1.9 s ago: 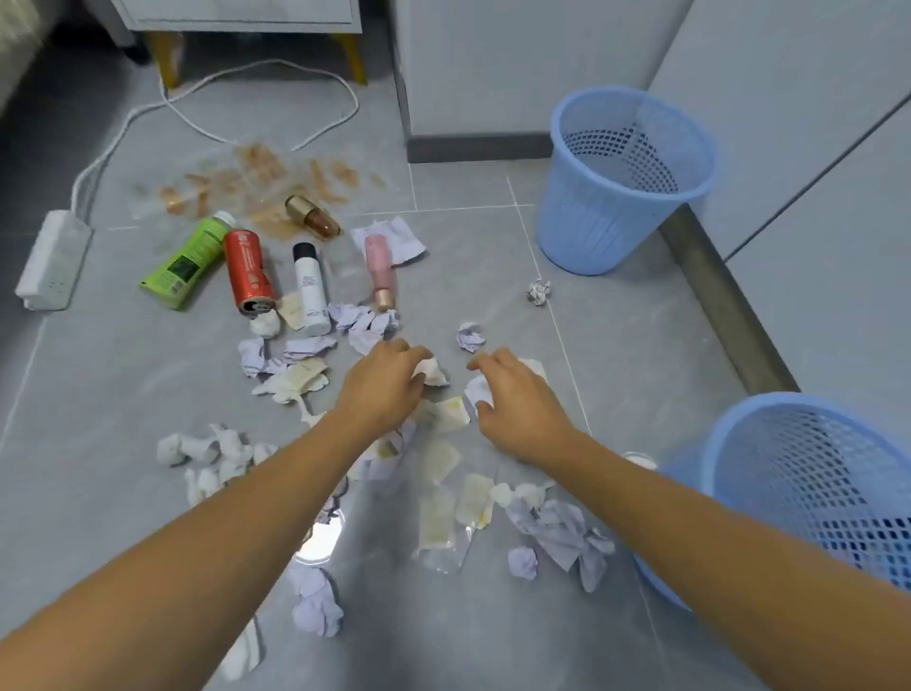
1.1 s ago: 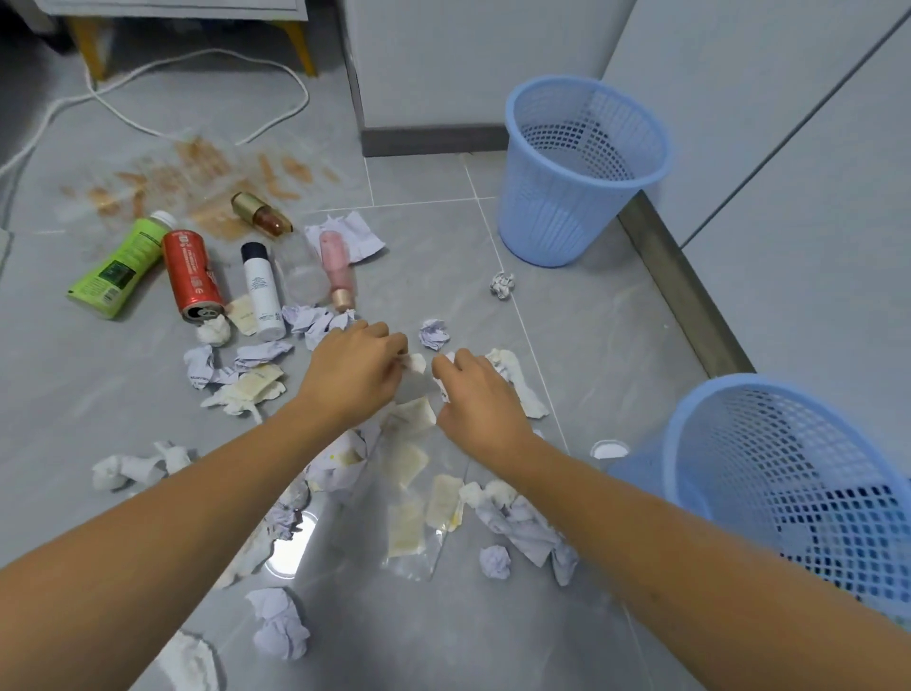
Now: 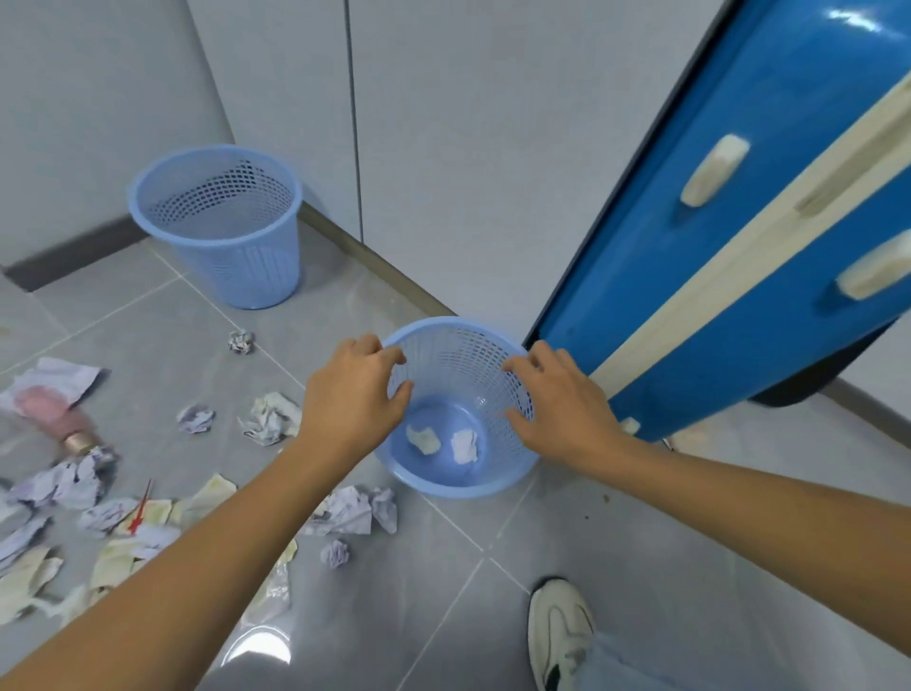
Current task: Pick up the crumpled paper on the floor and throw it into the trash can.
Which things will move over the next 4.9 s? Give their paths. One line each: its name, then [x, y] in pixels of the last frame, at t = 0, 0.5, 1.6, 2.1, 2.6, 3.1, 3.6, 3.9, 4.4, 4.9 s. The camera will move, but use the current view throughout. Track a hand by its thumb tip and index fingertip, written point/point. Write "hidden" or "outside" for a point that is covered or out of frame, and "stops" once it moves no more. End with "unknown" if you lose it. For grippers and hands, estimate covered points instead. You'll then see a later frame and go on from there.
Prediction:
blue plastic wastebasket: [455, 407] [423, 381] [324, 306] stops
large crumpled white paper: [346, 510] [346, 510] [346, 510] [354, 537] [322, 453] [342, 302] [343, 321] stops
twisted cream tissue: [317, 506] [317, 506] [317, 506] [317, 506] [317, 506] [317, 506] [327, 495] [316, 429] [296, 298] hidden
oblong crumpled white paper: [384, 509] [384, 509] [384, 509] [384, 509] [384, 509] [384, 509] [392, 512] [394, 523] [359, 276] hidden
left hand: [409, 378]/[399, 356] [334, 377]/[327, 342] [209, 381]/[202, 374] [325, 555]/[323, 530] [278, 470]/[275, 458] [267, 345]/[263, 329] [315, 522]/[324, 496] [312, 546]/[326, 520] [272, 312]/[292, 285] [279, 425]/[284, 420]
right hand: [503, 410]/[505, 366] [506, 374]/[488, 329] [372, 307]/[370, 291] [365, 551]/[347, 517] [334, 464]/[307, 440] [348, 302]/[350, 252] [399, 526]/[380, 494] [398, 532]/[387, 523] [348, 296]/[348, 267] [322, 468]/[321, 453]

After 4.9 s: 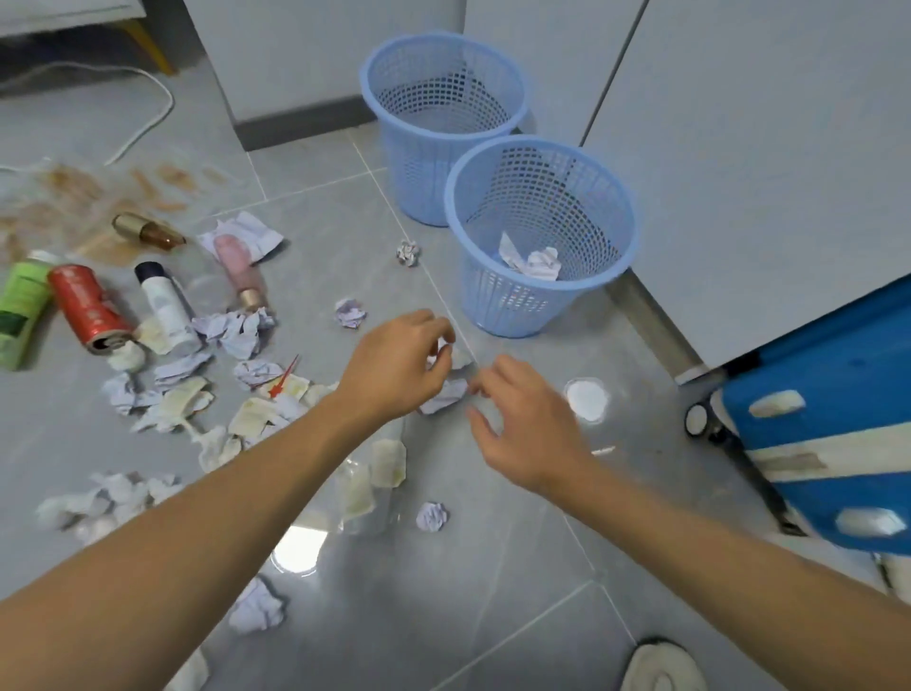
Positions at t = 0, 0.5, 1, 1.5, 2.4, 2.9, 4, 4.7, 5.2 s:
flat crumpled white paper: [446, 395] [460, 391] [483, 284] hidden hidden hidden hidden hidden hidden
lavender paper ball: [431, 517] [436, 523] [552, 262] hidden hidden hidden hidden hidden hidden
crumpled off-white paper: [455, 355] [455, 355] [455, 355] [455, 355] [431, 366] [545, 164] [519, 257] stops
lavender paper ball: [349, 312] [349, 312] [349, 312] [349, 312] [349, 312] hidden [350, 313] [338, 296] [495, 155]
small printed paper ball: [408, 252] [408, 252] [408, 252] [408, 252] [408, 252] [408, 252] [408, 252] [467, 207] [534, 154]
left hand: [444, 348]/[448, 344] [444, 404]/[456, 389] [472, 310]/[475, 292] [495, 218]/[494, 185] [397, 378]/[400, 362] [510, 195]/[523, 147] [337, 317]/[337, 298] [350, 286]/[347, 260] [503, 175]/[499, 122]
right hand: [475, 412]/[478, 395] [441, 534]/[440, 525] [530, 282]/[539, 260] [563, 220]/[567, 199] [461, 379]/[451, 377] [581, 186]/[575, 178] [403, 316]/[395, 295] [377, 277]/[373, 266] [517, 163]/[529, 135]

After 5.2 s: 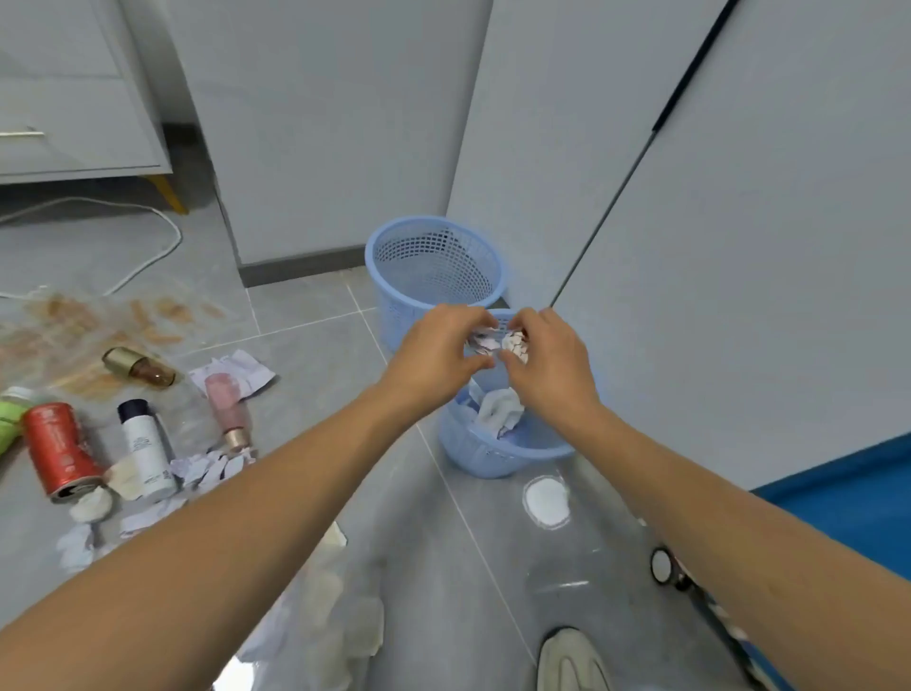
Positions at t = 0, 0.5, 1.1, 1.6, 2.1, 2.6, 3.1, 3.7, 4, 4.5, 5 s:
crumpled cream tissue: [135, 565] [135, 565] [135, 565] [176, 589] [385, 418] hidden hidden hidden hidden hidden hidden
cream tissue wad: hidden hidden [175, 612] [179, 584] [424, 384] hidden hidden hidden hidden hidden hidden
cream sachet: hidden hidden hidden [152, 561] [152, 561] [152, 561] [152, 561] [294, 488] [368, 450] [492, 385] hidden
small crumpled lavender paper: [231, 522] [231, 522] [231, 522] [231, 522] [231, 522] [231, 522] [231, 522] [220, 530] [290, 472] [524, 379] hidden
left hand: [494, 372]/[491, 329] [237, 479]/[237, 464] [164, 654]/[171, 591] [160, 614]/[163, 591] [391, 425]/[398, 411] [410, 435]/[409, 421] [152, 602]/[162, 566] [168, 578]/[171, 578] [246, 510]/[249, 503] [495, 363]/[484, 337] [257, 523]/[265, 513]
right hand: [503, 355]/[513, 333] [363, 442]/[342, 420] [203, 611]/[188, 577] [216, 569]/[202, 568] [430, 391]/[429, 386] [496, 409]/[482, 394] [234, 544]/[218, 526] [220, 541]/[208, 524] [280, 489]/[272, 459] [518, 391]/[519, 350] [360, 543]/[344, 515]

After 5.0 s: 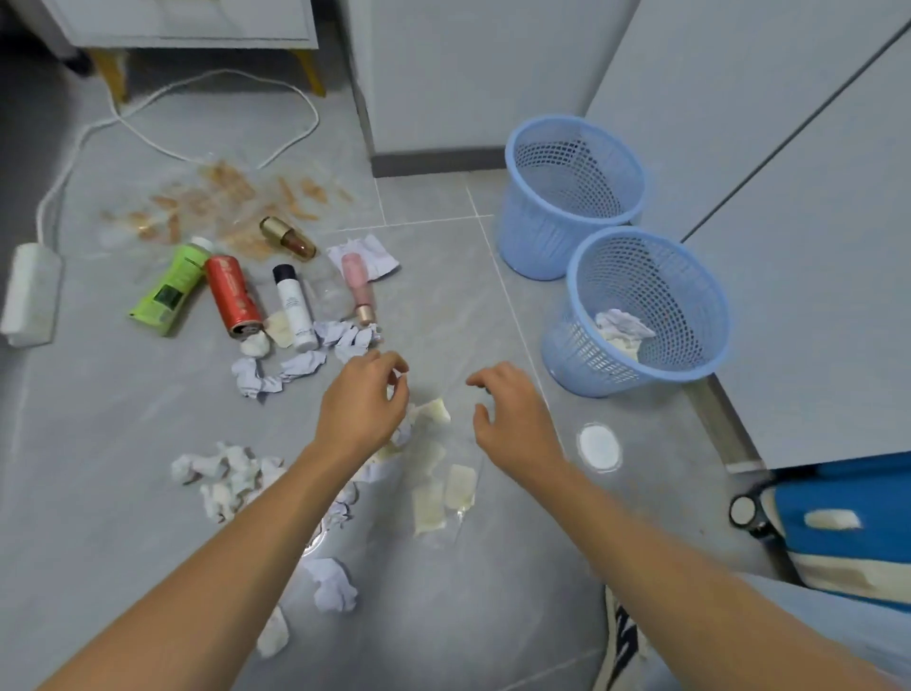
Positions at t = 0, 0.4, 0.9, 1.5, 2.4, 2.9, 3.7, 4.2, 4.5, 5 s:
red plastic pick: hidden [383, 387] [395, 384] [542, 283] hidden hidden hidden hidden hidden hidden
clear plastic wrapper: [438, 494] [437, 471] [450, 467] [610, 279] [625, 335] [625, 335] [625, 335] hidden hidden hidden
stained crumpled lavender paper: [386, 452] [386, 452] [386, 452] [386, 452] [386, 452] [392, 444] [458, 375] [618, 322] hidden hidden
cream sachet: hidden hidden hidden hidden [427, 460] [412, 464] [514, 370] hidden hidden hidden
cream sachet: [428, 507] [428, 507] [428, 507] [428, 507] [428, 507] [428, 507] [428, 507] [428, 507] [428, 507] [496, 432]
cream sachet: [460, 487] [460, 487] [460, 487] [460, 487] [460, 487] [460, 487] [460, 487] [460, 487] [460, 487] [478, 486]
left hand: [400, 378]/[405, 372] [368, 398]/[359, 384] [376, 396]/[377, 396] [537, 292]/[541, 290] [418, 363]/[425, 356] [392, 473]/[389, 440] [469, 380]/[448, 383] [619, 268]/[597, 255] [462, 402]/[462, 395] [447, 512]/[455, 496]
right hand: [482, 413]/[471, 388] [410, 522]/[430, 443] [451, 477]/[460, 466] [630, 312]/[615, 293] [480, 382]/[475, 365] [413, 483]/[420, 445] [512, 382]/[528, 382] [674, 311]/[680, 277] [520, 422]/[512, 402] [488, 492]/[476, 478]

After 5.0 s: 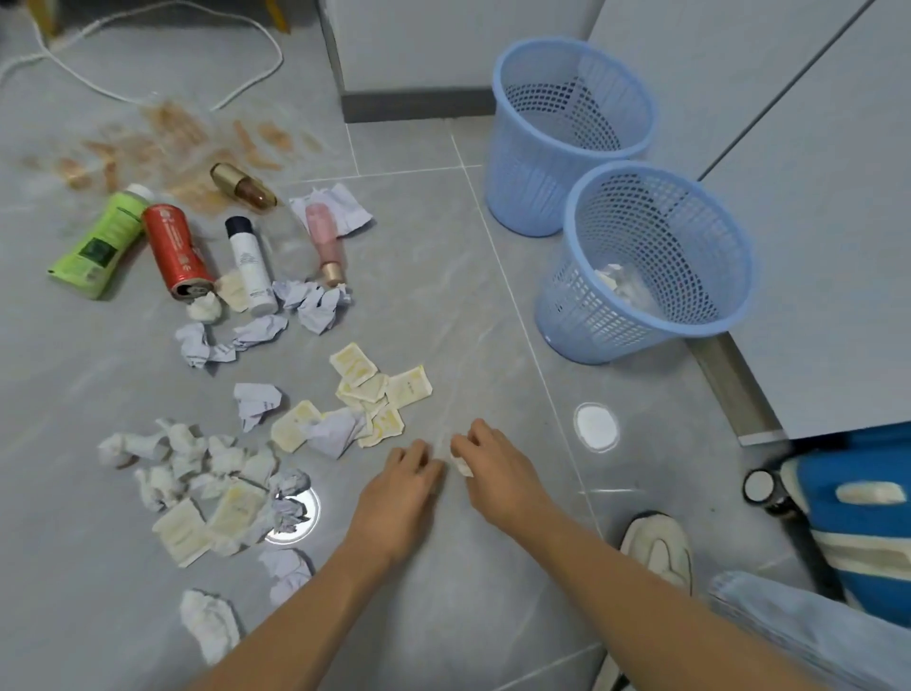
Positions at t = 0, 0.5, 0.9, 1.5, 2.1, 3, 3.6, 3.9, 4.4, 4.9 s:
cream sachet: [487, 392] [588, 270] hidden hidden hidden hidden hidden hidden hidden hidden
cream sachet: [463, 464] [625, 254] hidden hidden hidden hidden hidden hidden hidden hidden
cream sachet: [380, 423] [380, 423] [380, 423] [380, 423] [406, 407] hidden hidden hidden hidden hidden
cream sachet: [408, 386] [404, 388] [400, 389] [395, 391] [452, 393] hidden hidden hidden hidden hidden
cream sachet: [295, 426] [295, 426] [295, 426] [295, 426] [295, 426] [295, 426] [325, 392] [342, 373] [373, 339] [618, 260]
cream sachet: [353, 363] [353, 363] [353, 363] [353, 363] [353, 363] [353, 363] [376, 361] [387, 360] [453, 295] [652, 277]
left hand: [426, 494]/[436, 476] [596, 278]/[589, 269] [552, 262]/[551, 238] [378, 462]/[394, 429] [402, 418]/[395, 414] [411, 368]/[414, 349] [360, 399]/[331, 364] [352, 393]/[336, 370] [361, 353]/[370, 340] [601, 230]/[594, 196]
right hand: [473, 471]/[459, 455] [618, 262]/[627, 256] [632, 269]/[630, 246] [418, 421]/[392, 384] [456, 407]/[458, 397] [455, 316]/[449, 300] [367, 371]/[330, 348] [397, 362]/[387, 356] [450, 296]/[448, 289] [684, 244]/[684, 222]

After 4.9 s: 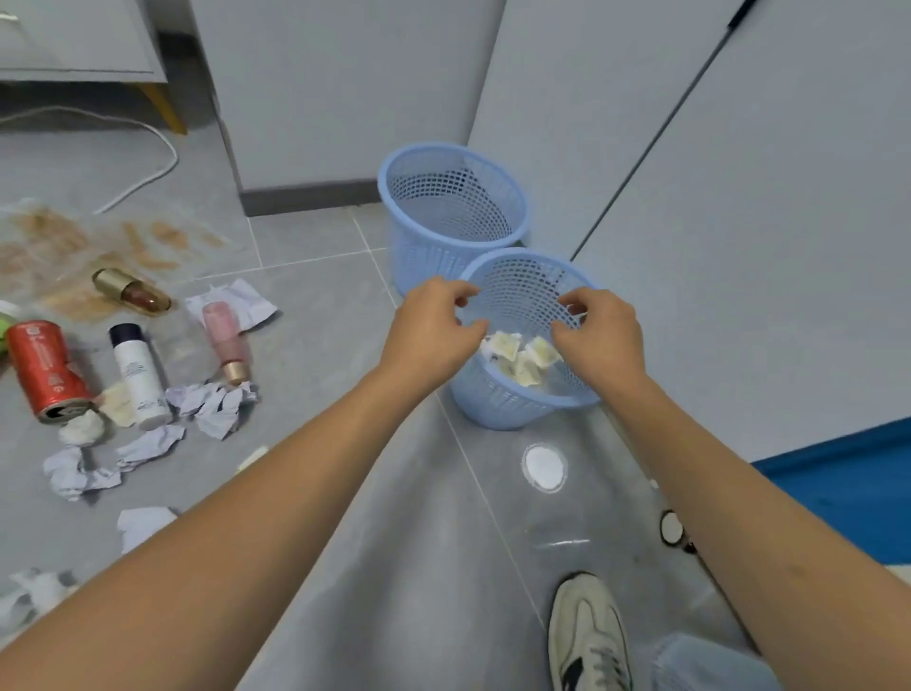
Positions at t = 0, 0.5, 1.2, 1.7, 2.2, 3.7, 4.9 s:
cream sachet: [253, 459] [253, 459] [290, 493] [451, 323] hidden hidden hidden
lavender paper scrap: [159, 590] [159, 590] [169, 582] [404, 339] hidden hidden hidden
folded lavender paper scrap: [145, 526] [145, 526] [145, 526] [145, 526] [145, 526] [306, 370] hidden
cream sachet: [249, 559] [249, 559] [249, 559] hidden hidden [347, 373] hidden
left hand: [483, 322]/[475, 290] [193, 561]/[200, 539] [226, 575]/[224, 543] [405, 355]/[409, 319] [459, 339]/[456, 313] [296, 383]/[296, 378] outside
right hand: [560, 323]/[559, 303] [286, 489]/[266, 470] [302, 496]/[290, 492] [447, 326]/[445, 306] [534, 306]/[514, 297] [353, 381]/[357, 373] [123, 590]/[98, 572]

